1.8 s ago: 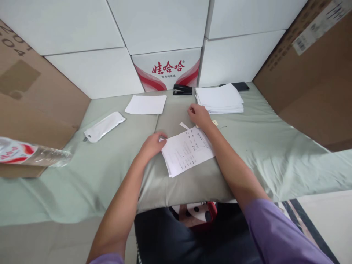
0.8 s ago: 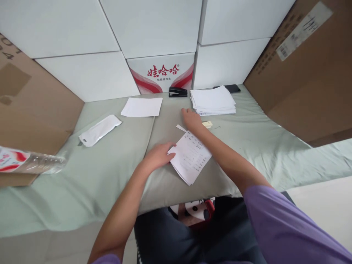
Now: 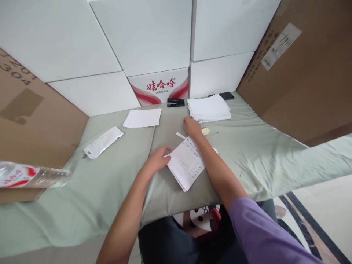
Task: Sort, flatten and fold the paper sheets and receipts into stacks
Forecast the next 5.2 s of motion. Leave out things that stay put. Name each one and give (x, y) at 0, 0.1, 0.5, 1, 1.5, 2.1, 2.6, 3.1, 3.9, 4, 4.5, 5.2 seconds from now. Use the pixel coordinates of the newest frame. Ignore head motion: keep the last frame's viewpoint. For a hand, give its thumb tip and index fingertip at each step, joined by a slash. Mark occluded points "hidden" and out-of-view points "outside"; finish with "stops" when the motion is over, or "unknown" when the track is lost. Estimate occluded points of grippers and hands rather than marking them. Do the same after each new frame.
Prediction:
handwritten receipt bundle: (186, 164) (185, 163) (172, 150) (158, 127) (168, 113) (209, 103) (210, 102) (208, 105) stops
small white paper strip: (180, 136) (180, 136) (180, 136) (180, 136) (180, 136) (180, 136) (180, 136) (179, 135) (176, 134) (180, 138) (211, 111) hidden
left hand: (169, 157)/(172, 152) (168, 156)/(170, 151) (152, 146)/(153, 144) (137, 137)/(135, 134) (145, 135)/(142, 132) (152, 138)/(148, 135) (153, 138)/(150, 136) (154, 139)/(152, 137) (155, 140)/(154, 139) (155, 140)/(154, 139) (156, 140)/(154, 139) (154, 133)/(151, 127)
right hand: (187, 122)/(184, 122) (187, 122)/(183, 122) (186, 114)/(183, 117) (173, 121)/(171, 121) (181, 117)/(181, 115) (210, 113)/(213, 109) (203, 112)/(203, 114) (179, 133)/(176, 132) (181, 135)/(176, 136) (180, 134)/(176, 135) (213, 110)/(217, 107) (219, 102)/(219, 95)

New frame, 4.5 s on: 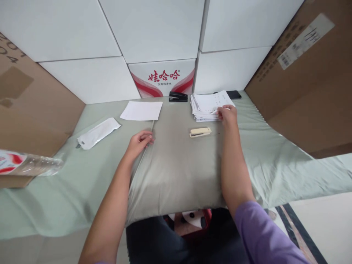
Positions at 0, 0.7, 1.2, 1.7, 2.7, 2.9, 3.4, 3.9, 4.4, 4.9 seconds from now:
white sheets with printed table: (141, 111) (141, 111) (141, 110) (157, 123) (167, 136) (168, 136) (168, 136) (165, 150) stops
left hand: (154, 137)/(153, 135) (152, 128)/(150, 122) (146, 115)/(148, 118) (168, 134)/(167, 134) (137, 125)/(144, 126) (133, 125)/(145, 126) (134, 125)/(144, 127) (149, 129)/(149, 135) (156, 135)/(155, 135) (151, 134)/(154, 133)
right hand: (217, 109)/(223, 106) (226, 101)/(226, 94) (212, 95)/(210, 95) (168, 123)/(168, 122) (187, 132)/(183, 133) (187, 132)/(184, 134) (189, 132)/(184, 133) (203, 122)/(202, 120) (201, 127)/(198, 126) (200, 128)/(198, 129)

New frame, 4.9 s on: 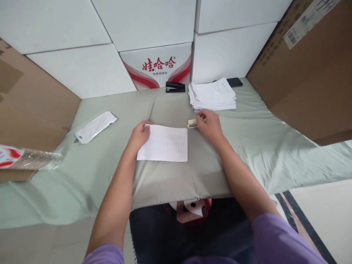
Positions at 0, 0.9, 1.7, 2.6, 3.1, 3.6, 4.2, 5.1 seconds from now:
white sheets with printed table: (164, 144) (154, 136) (170, 149) (174, 146) (176, 145) (176, 145) (176, 146) (180, 150)
cream stapler: (194, 123) (199, 122) (199, 122) (199, 122) (197, 122) (198, 122) (199, 121) (207, 121)
left hand: (148, 127)/(151, 125) (131, 114)/(132, 116) (154, 135)/(155, 134) (157, 135)/(158, 134) (157, 135)/(159, 133) (158, 135)/(160, 133) (159, 135)/(161, 135) (160, 143)/(161, 141)
right hand: (198, 118)/(196, 119) (168, 138)/(170, 139) (189, 132)/(191, 135) (194, 132)/(197, 131) (201, 123)/(204, 127) (195, 95)/(196, 102) (187, 109)/(188, 113) (187, 111)/(188, 113)

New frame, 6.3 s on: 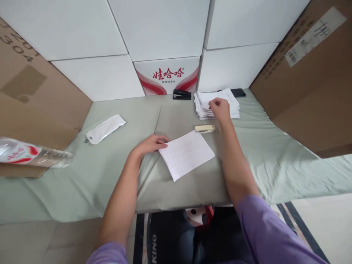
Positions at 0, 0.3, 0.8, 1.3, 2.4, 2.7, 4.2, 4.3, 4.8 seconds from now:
white sheets with printed table: (186, 154) (180, 152) (172, 135) (171, 136) (212, 87) (221, 102) stops
left hand: (168, 147)/(170, 144) (163, 145)/(162, 144) (154, 136)/(151, 137) (155, 137)/(152, 137) (187, 100)/(186, 99) (201, 95)/(202, 95) (155, 114)/(150, 110) (155, 115)/(149, 109) (193, 101)/(190, 103)
right hand: (209, 104)/(207, 108) (200, 113)/(199, 116) (198, 113)/(195, 116) (213, 110)/(213, 108) (221, 113)/(222, 111) (228, 114)/(225, 110) (207, 113)/(204, 108) (208, 111)/(205, 106) (234, 105)/(238, 105)

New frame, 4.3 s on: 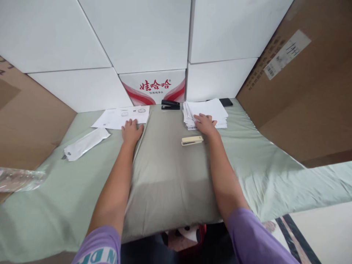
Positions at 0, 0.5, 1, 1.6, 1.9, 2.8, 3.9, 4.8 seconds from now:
thick stack of white papers: (205, 116) (204, 115) (207, 115) (206, 115) (206, 114) (203, 111) (200, 116) (194, 110)
left hand: (142, 125)/(137, 120) (180, 112)/(178, 113) (190, 110)/(186, 112) (192, 117)/(190, 115) (191, 118)/(190, 115) (182, 118)/(180, 104) (185, 115)/(182, 116) (113, 121)/(111, 122)
right hand: (196, 121)/(194, 116) (222, 115)/(226, 114) (221, 119)/(225, 116) (219, 121)/(224, 116) (219, 122)/(224, 116) (213, 113)/(220, 103) (210, 118)/(214, 108) (206, 116)/(209, 113)

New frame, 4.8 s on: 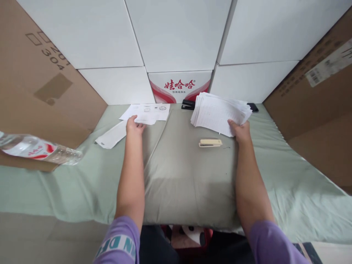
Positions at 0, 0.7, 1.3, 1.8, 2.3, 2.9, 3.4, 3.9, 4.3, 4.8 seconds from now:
thick stack of white papers: (220, 114) (220, 104) (152, 111) (156, 112) (154, 122) stops
stamped white invoices: (145, 113) (138, 105) (121, 100) (144, 107) (152, 112) (153, 111) (151, 111) (151, 110) (150, 111) (154, 111)
left hand: (138, 116)/(135, 116) (148, 114)/(147, 111) (126, 111)/(125, 110) (143, 117)/(141, 115) (151, 116)/(150, 116) (155, 119)/(155, 121) (169, 124)/(169, 117) (164, 115)/(163, 120) (161, 113)/(160, 120) (170, 123)/(172, 120)
right hand: (228, 120)/(231, 117) (230, 113)/(232, 111) (173, 111)/(175, 107) (166, 108)/(168, 108) (183, 108)/(183, 106) (168, 125)/(168, 124) (161, 141)/(161, 142) (173, 133)/(173, 132) (184, 126)/(185, 125) (184, 127)/(184, 125)

